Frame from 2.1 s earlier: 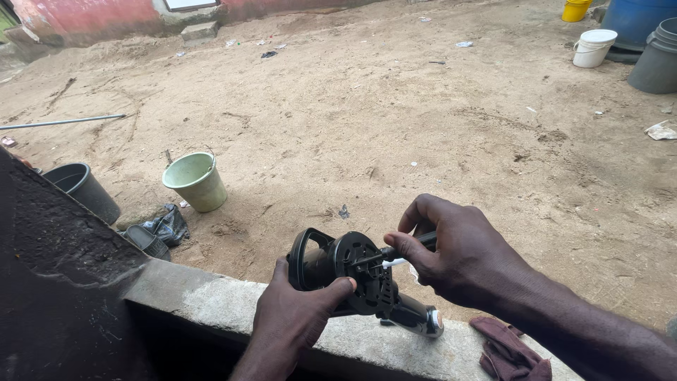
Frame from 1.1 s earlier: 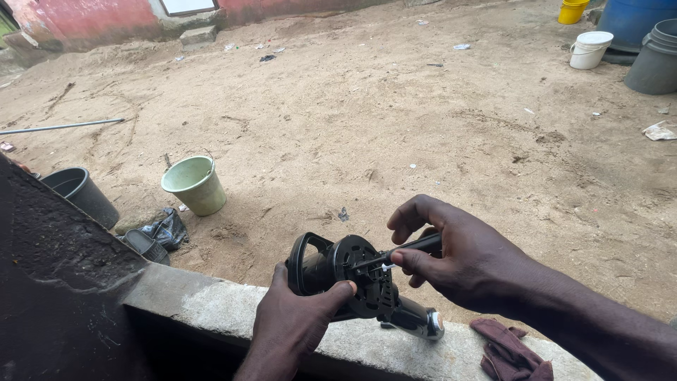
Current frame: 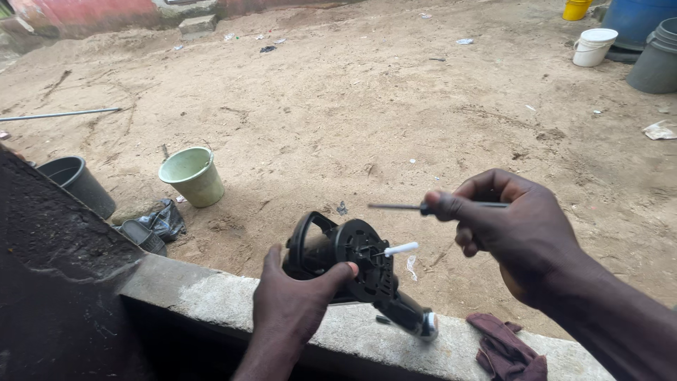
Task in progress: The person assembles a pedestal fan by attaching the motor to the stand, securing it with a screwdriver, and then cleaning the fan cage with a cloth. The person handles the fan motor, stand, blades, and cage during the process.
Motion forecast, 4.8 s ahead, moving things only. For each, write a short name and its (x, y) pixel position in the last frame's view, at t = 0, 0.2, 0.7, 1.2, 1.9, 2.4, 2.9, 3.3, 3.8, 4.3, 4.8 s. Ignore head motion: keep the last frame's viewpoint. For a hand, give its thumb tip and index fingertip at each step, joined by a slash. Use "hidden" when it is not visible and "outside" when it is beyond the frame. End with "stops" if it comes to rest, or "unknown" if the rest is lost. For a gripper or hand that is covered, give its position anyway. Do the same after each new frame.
black fan motor on stand: (344, 259) (322, 258) (242, 278) (205, 288) (230, 290) (273, 312) (273, 311) (258, 303) (247, 304) (263, 317) (347, 282)
black-handled screwdriver: (436, 208) (466, 187) (417, 312) (297, 348) (355, 358) (378, 374) (375, 364) (342, 304) hidden hidden hidden
left hand: (354, 266)/(275, 252) (322, 251)/(237, 235) (196, 280)/(183, 232) (142, 260)/(197, 240) (208, 302)/(239, 328) (255, 319)/(252, 345) (256, 318)/(235, 346) (246, 313)/(244, 323) (253, 318)/(261, 321) (273, 346)/(253, 337) (363, 315)/(345, 292)
right hand: (434, 198)/(448, 203) (480, 174)/(477, 184) (364, 230)/(362, 252) (237, 269)/(255, 309) (321, 285)/(318, 313) (340, 335)/(350, 337) (338, 332)/(355, 339) (304, 258)/(313, 264) (243, 304)/(251, 296) (270, 322)/(280, 321) (358, 287)/(370, 293)

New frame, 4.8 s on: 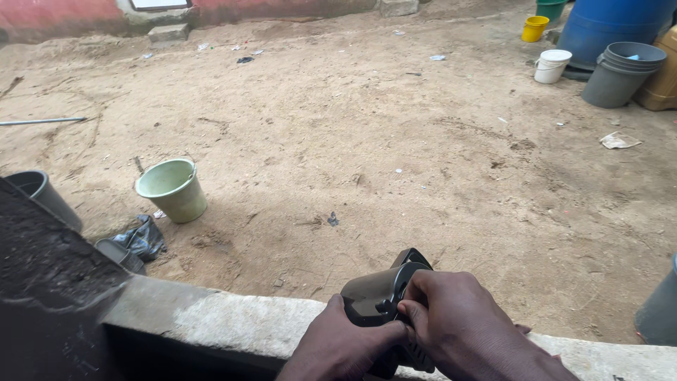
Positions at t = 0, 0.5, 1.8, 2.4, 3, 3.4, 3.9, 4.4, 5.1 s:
black fan motor on stand: (381, 298) (431, 277) (422, 267) (422, 269) (418, 275) (427, 277) (425, 276) (430, 274) (431, 279)
black-handled screwdriver: hidden hidden (530, 210) (476, 233) (463, 233) (469, 224) (462, 233) (456, 243) (456, 245)
left hand: (407, 332)/(375, 308) (461, 295)/(444, 311) (403, 262)/(405, 316) (390, 267)/(402, 318) (394, 269)/(401, 321) (395, 273)/(410, 320) (394, 268)/(408, 325) (398, 268)/(406, 323) (397, 273)/(408, 328)
right hand: (398, 304)/(408, 309) (451, 272)/(465, 287) (559, 206)/(526, 222) (517, 171)/(501, 183) (492, 200)/(495, 207) (484, 205)/(494, 202) (469, 221)/(482, 215) (460, 230)/(477, 225) (457, 232)/(472, 226)

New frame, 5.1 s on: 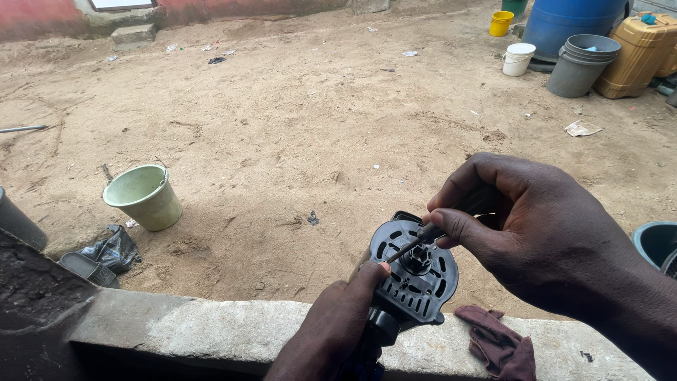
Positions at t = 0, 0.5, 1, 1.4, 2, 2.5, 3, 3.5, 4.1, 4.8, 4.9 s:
black fan motor on stand: (409, 269) (398, 277) (395, 277) (398, 281) (391, 277) (394, 285) (393, 287) (397, 292) stops
black-handled screwdriver: (431, 233) (426, 242) (421, 244) (418, 246) (416, 245) (414, 250) (408, 249) (423, 245) (423, 254) stops
left hand: (376, 265)/(389, 320) (373, 276)/(380, 318) (371, 275)/(378, 314) (375, 281)/(380, 323) (363, 275)/(374, 320) (372, 282)/(375, 315) (374, 286)/(375, 324) (379, 290)/(374, 326) (374, 288)/(369, 320) (379, 290)/(370, 326) (381, 290)/(373, 330)
right hand: (430, 220)/(445, 213) (424, 225)/(430, 221) (411, 229)/(420, 225) (409, 230)/(417, 218) (408, 235)/(406, 218) (411, 234)/(421, 231) (392, 240)/(400, 222) (401, 242)/(414, 231) (415, 245)/(429, 236) (405, 245)/(416, 224) (410, 243)/(420, 225)

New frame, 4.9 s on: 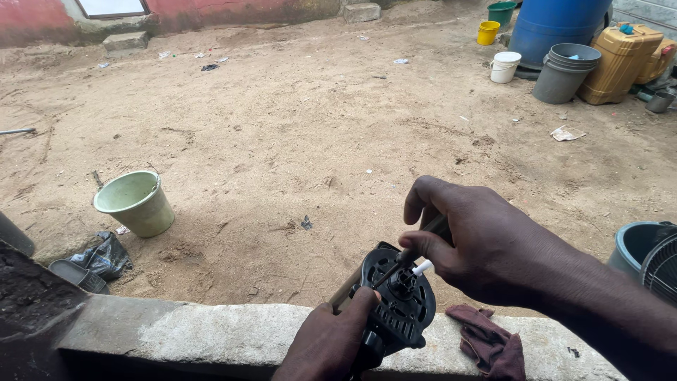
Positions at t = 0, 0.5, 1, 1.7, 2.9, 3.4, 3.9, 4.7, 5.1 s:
black fan motor on stand: (390, 294) (391, 296) (381, 311) (381, 314) (375, 306) (378, 314) (374, 316) (346, 315) (348, 310)
black-handled screwdriver: (410, 255) (412, 257) (406, 272) (405, 279) (400, 277) (403, 280) (413, 289) (392, 330) (384, 325)
left hand: (373, 293)/(366, 333) (373, 295)/(366, 330) (364, 312)/(357, 333) (372, 342)/(369, 330) (359, 312)/(342, 327) (363, 318)/(349, 329) (363, 320)/(345, 329) (355, 333)/(324, 310) (344, 334)/(300, 292)
right hand: (399, 245)/(410, 229) (409, 241)/(418, 242) (407, 261)/(414, 258) (411, 271)/(423, 269) (394, 275)/(399, 265) (404, 273)/(417, 269) (403, 294)/(419, 288) (397, 347)/(379, 326) (389, 330)/(386, 329)

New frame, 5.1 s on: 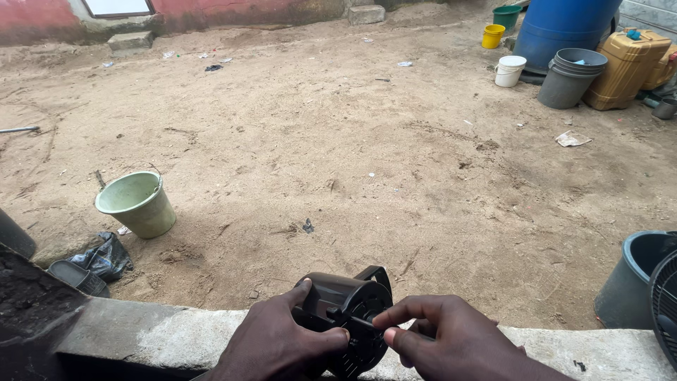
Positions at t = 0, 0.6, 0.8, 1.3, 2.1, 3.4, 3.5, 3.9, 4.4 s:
black fan motor on stand: (347, 313) (336, 327) (336, 328) (331, 326) (334, 321) (351, 310) (365, 310) (383, 317) (388, 301)
black-handled screwdriver: (383, 329) (357, 343) (356, 347) (380, 359) (366, 349) (442, 256) (451, 259) (449, 254) (437, 229)
left hand: (343, 338)/(299, 294) (343, 369)/(322, 345) (353, 366)/(339, 320) (345, 371)/(332, 329) (346, 372)/(341, 307) (361, 350)/(339, 307) (369, 354)/(337, 303) (370, 366)/(351, 308) (372, 359)/(356, 292)
right hand: (389, 335)/(385, 333) (391, 372)/(364, 343) (378, 372)/(363, 349) (371, 371)/(363, 352) (372, 353)/(375, 353) (417, 256)/(424, 285) (420, 256)/(427, 281) (412, 265)/(426, 264) (391, 252)/(409, 241)

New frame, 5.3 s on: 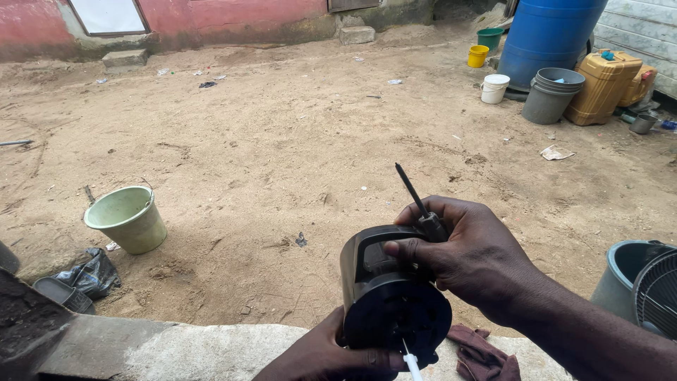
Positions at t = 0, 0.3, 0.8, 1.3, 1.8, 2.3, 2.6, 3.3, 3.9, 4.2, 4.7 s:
black fan motor on stand: (394, 294) (390, 295) (359, 253) (315, 220) (317, 206) (329, 217) (328, 222) (329, 227) (327, 226) (322, 224) (335, 225)
black-handled screwdriver: (429, 222) (470, 216) (471, 219) (402, 316) (417, 291) (408, 307) (412, 315) (414, 319) (411, 322) (421, 311) (449, 298)
left hand: (391, 359)/(389, 307) (396, 373)/(396, 336) (376, 328)/(374, 313) (364, 262)/(355, 272) (369, 259)/(356, 267) (375, 272)/(364, 278) (374, 278)/(364, 283) (376, 283)/(367, 287) (376, 293)/(374, 283) (375, 279)/(358, 269) (378, 271)/(358, 279)
right hand: (391, 242)/(399, 230) (419, 220)/(428, 230) (439, 206)/(435, 230) (369, 344)/(376, 318) (372, 334)/(386, 297) (369, 346)/(392, 316) (380, 323)/(393, 324) (395, 310)/(395, 326) (387, 329)/(387, 325) (381, 321)/(387, 314) (414, 261)/(407, 273)

